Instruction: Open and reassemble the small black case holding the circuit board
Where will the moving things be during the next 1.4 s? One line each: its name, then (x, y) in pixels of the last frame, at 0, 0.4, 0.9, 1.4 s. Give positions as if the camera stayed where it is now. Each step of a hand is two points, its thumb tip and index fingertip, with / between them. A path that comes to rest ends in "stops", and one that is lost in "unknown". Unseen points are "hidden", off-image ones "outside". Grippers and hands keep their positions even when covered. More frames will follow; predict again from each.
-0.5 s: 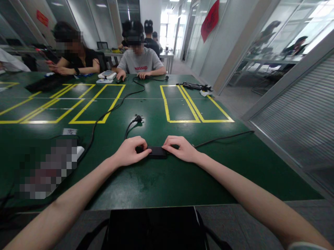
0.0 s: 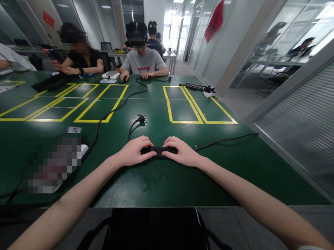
black plastic case lid: (159, 150) (160, 150) (160, 148) (167, 150)
black plastic case base: (159, 156) (160, 154) (160, 153) (167, 157)
left hand: (156, 153)/(152, 151) (161, 158)/(150, 155) (164, 158)/(157, 149) (159, 156)/(167, 146)
right hand: (161, 154)/(162, 152) (160, 156)/(161, 151) (162, 149)/(167, 151) (167, 141)/(173, 156)

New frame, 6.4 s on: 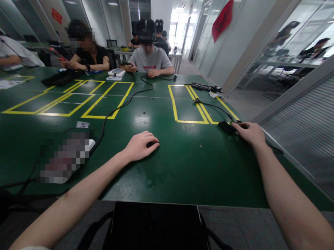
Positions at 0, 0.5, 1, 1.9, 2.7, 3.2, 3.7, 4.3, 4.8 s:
black plastic case lid: (217, 130) (194, 138) (163, 148) (162, 135) (162, 132) (159, 129) (161, 131) stops
black plastic case base: (227, 128) (203, 144) (166, 170) (165, 164) (165, 164) (163, 156) (161, 155) (158, 152) (159, 151)
green circuit board with power cords: hidden hidden (165, 158) (165, 145) (159, 147) (158, 146) (158, 145) (159, 143) (159, 141)
left hand: (158, 144)/(158, 145) (158, 144)/(158, 146) (166, 166)/(163, 154) (162, 155)/(162, 139) (157, 152)/(159, 136) (158, 151)/(159, 135) (153, 149)/(157, 139) (150, 146)/(156, 134) (156, 146)/(154, 136)

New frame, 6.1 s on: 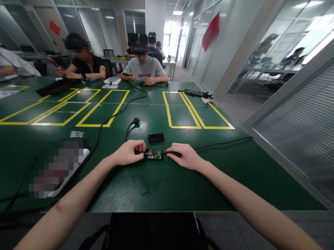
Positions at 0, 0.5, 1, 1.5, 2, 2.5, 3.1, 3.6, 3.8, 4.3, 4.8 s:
left hand: (143, 155)/(143, 155) (143, 155)/(146, 155) (146, 154)/(146, 156) (146, 154)/(147, 155) (147, 156)/(147, 155) (146, 156)/(146, 155) (145, 154)/(144, 156) (145, 149)/(145, 152) (149, 149)/(148, 145) (152, 154)/(152, 142) (152, 154)/(153, 137)
right hand: (167, 154)/(166, 155) (166, 157)/(158, 153) (163, 157)/(159, 154) (165, 155)/(160, 154) (165, 154)/(161, 153) (165, 156)/(162, 155) (163, 160)/(161, 154) (163, 152)/(160, 148) (166, 147)/(161, 141) (164, 149)/(159, 144) (165, 150)/(158, 141)

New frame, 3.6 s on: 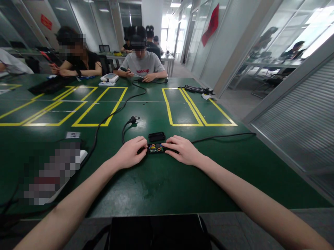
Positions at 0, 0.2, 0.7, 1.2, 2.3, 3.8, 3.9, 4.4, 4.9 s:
black plastic case lid: (157, 137) (157, 137) (156, 139) (156, 140) (155, 142) (158, 147) (158, 148) (160, 150) (161, 150)
left hand: (146, 149)/(146, 152) (150, 148)/(149, 144) (153, 154)/(152, 141) (153, 154)/(154, 136) (151, 153)/(156, 136) (152, 155)/(155, 147) (152, 155)/(155, 147) (155, 156)/(158, 149) (159, 157)/(159, 151)
right hand: (165, 151)/(161, 147) (168, 146)/(162, 139) (165, 148)/(159, 143) (167, 149)/(159, 140) (168, 151)/(158, 141) (165, 155)/(162, 148) (165, 155)/(162, 148) (163, 158)/(160, 150) (161, 158)/(160, 151)

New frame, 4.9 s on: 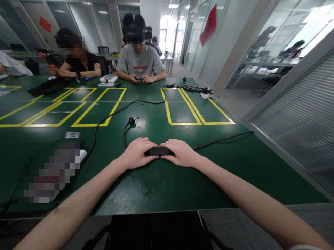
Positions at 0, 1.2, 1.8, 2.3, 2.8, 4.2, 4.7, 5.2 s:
black plastic case lid: (159, 149) (159, 149) (160, 147) (160, 151) (178, 128) hidden hidden (226, 121)
black plastic case base: (159, 154) (159, 155) (160, 152) (160, 156) (178, 132) hidden hidden (222, 126)
left hand: (158, 155)/(158, 150) (159, 156)/(160, 148) (157, 152)/(159, 144) (160, 154)/(158, 150) (155, 149)/(160, 141) (157, 152)/(162, 150) stops
right hand: (160, 157)/(159, 150) (164, 156)/(159, 148) (165, 153)/(159, 145) (162, 157)/(154, 147) (177, 134)/(174, 122) unknown

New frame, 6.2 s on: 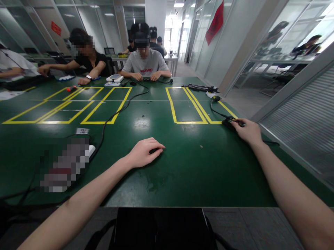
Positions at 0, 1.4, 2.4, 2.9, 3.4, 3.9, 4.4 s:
green circuit board with power cords: hidden (169, 146) (159, 150) (161, 147) stops
left hand: (162, 150)/(166, 151) (163, 163)/(161, 139) (164, 163)/(164, 140) (162, 157)/(162, 142) (154, 148)/(153, 149) (155, 148)/(152, 150) (156, 147)/(153, 149)

